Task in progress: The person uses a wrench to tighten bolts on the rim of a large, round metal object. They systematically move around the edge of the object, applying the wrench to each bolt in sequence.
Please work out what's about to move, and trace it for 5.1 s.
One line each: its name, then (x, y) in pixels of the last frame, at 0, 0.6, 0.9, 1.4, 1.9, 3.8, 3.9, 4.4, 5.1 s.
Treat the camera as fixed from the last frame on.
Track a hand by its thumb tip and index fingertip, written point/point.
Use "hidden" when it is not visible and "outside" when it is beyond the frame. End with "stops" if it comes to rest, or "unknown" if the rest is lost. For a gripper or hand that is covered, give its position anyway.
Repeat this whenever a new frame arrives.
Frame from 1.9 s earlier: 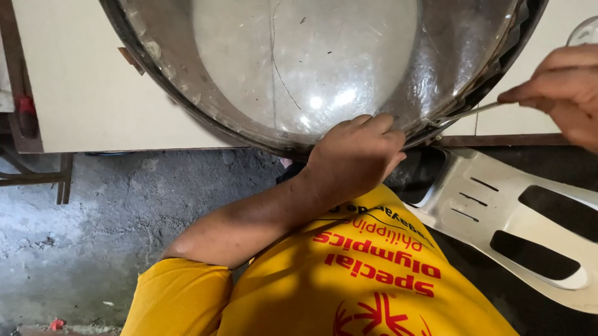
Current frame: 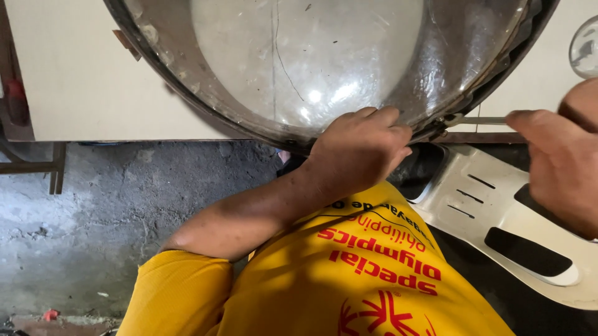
metal open-end wrench: hidden (464, 120) (481, 105) (480, 116) (471, 114) (579, 95) (579, 137) (452, 169) (440, 162)
small metal bolt with nut: (439, 131) (439, 128) (439, 127) (441, 127) hidden (448, 127) (450, 128) (459, 133) (448, 122)
left hand: (406, 154)/(392, 141) (410, 129)/(410, 121) (412, 137)/(410, 121) (411, 132)/(403, 125) (415, 134)/(411, 119) (427, 146)/(433, 123) (421, 132)/(444, 117) (447, 121)/(455, 117) (447, 119)/(462, 115)

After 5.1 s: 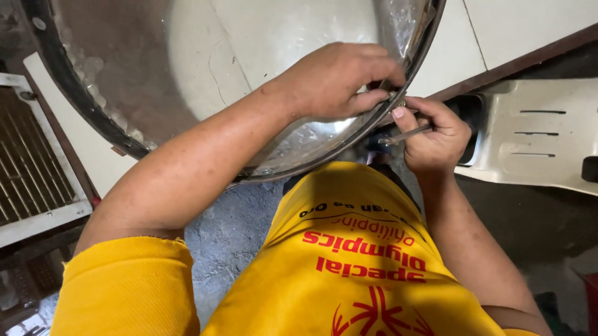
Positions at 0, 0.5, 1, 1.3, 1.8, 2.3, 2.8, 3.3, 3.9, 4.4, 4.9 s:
left hand: (385, 95)/(399, 85) (383, 95)/(396, 89) (384, 96)/(394, 90) (385, 93)/(396, 87) (383, 94)/(399, 83) (388, 95)/(387, 93) (384, 96)/(389, 94) (381, 98)/(390, 91) (383, 100)/(399, 86) (381, 98)/(394, 88) (381, 96)/(399, 86)
right hand: (397, 110)/(406, 100) (400, 109)/(409, 99) (400, 109)/(409, 98) (401, 109)/(409, 99) (401, 109)/(410, 99) (402, 109)/(410, 99) (400, 110)/(407, 102) (394, 110)/(413, 91) stops

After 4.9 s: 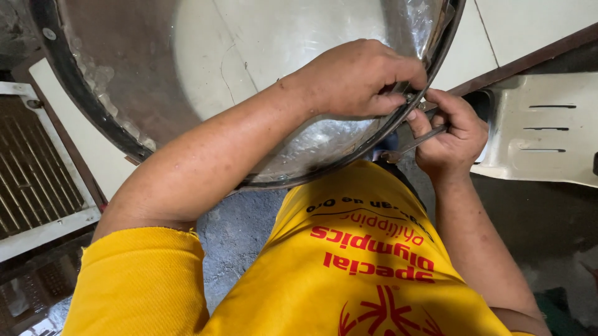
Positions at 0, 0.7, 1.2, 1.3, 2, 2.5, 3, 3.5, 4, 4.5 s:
metal open-end wrench: (426, 137) (423, 140) (425, 143) (425, 141) (420, 143) (419, 144) (421, 142) (423, 141) (423, 143) (490, 96)
small metal bolt with nut: (419, 101) (420, 103) hidden hidden hidden hidden hidden (412, 98) (410, 97) (404, 101)
left hand: (399, 100)/(418, 90) (403, 99)/(406, 96) (402, 102)/(410, 97) (404, 101)/(405, 98) (407, 101)/(400, 94) (406, 102)/(407, 99) (405, 100)/(407, 94) (405, 102)/(406, 93) (407, 100)/(408, 92) (367, 144)/(368, 122)
right hand: (410, 109)/(429, 91) (411, 109)/(430, 91) (420, 108)/(426, 100) (421, 107)/(424, 101) (422, 107)/(423, 102) (418, 104)/(424, 102) (416, 100)/(423, 99) (415, 101)/(422, 99) (414, 103)/(422, 100) (517, 89)/(516, 75)

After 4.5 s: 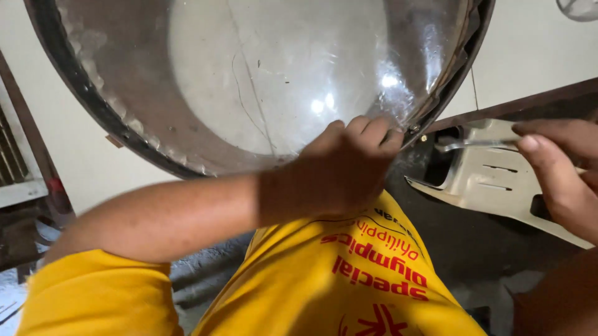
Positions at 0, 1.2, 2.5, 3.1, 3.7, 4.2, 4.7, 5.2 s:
metal open-end wrench: (491, 143) (458, 122) (428, 135) (461, 99) (448, 122) (463, 103) (469, 102) (459, 106)
small metal bolt with nut: (420, 133) (423, 131) (402, 137) (428, 128) (412, 134) (427, 129) (426, 130) (422, 130)
left hand: (376, 167)/(382, 147) (369, 149)/(384, 133) (366, 153)/(383, 131) (367, 150)/(388, 131) (366, 147)/(386, 131) (368, 150)/(386, 130) (367, 145)/(388, 130) (362, 148)/(388, 131)
right hand: (517, 142)/(516, 129) (470, 120)/(483, 115) (437, 133)/(472, 159) (479, 78)/(480, 76) (462, 113)/(476, 122) (485, 87)/(494, 90) (497, 79)/(503, 81) (474, 92)/(485, 89)

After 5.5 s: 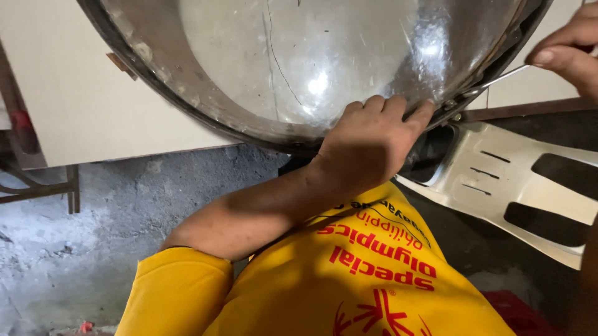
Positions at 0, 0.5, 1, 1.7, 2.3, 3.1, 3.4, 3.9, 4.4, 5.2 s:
metal open-end wrench: (505, 77) (493, 125) (447, 138) stops
left hand: (407, 116)/(430, 102) (446, 107)/(462, 105) (456, 109)/(455, 105) (450, 105)/(465, 103) (443, 109)/(462, 100) (451, 105)/(462, 98) (457, 102)/(456, 103) (450, 105)/(466, 100) (445, 107)/(463, 100) (456, 107)/(457, 104)
right hand: (534, 54)/(533, 54) (461, 141)/(482, 123) (437, 121)/(452, 114) stops

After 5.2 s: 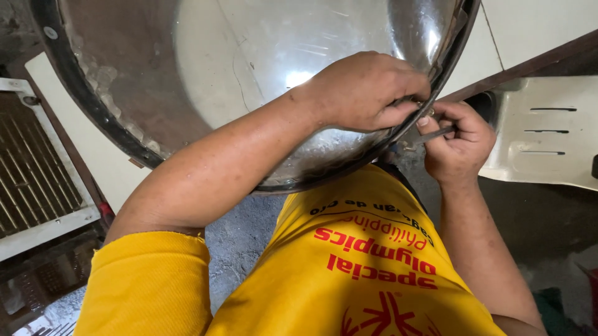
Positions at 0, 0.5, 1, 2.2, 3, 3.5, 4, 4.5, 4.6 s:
left hand: (417, 108)/(420, 103) (412, 108)/(427, 98) (410, 112)/(425, 99) (414, 104)/(418, 105) (414, 111)/(419, 104) (413, 108)/(419, 104) (413, 113)/(419, 105) (416, 106)/(405, 100) (418, 106)/(406, 101)

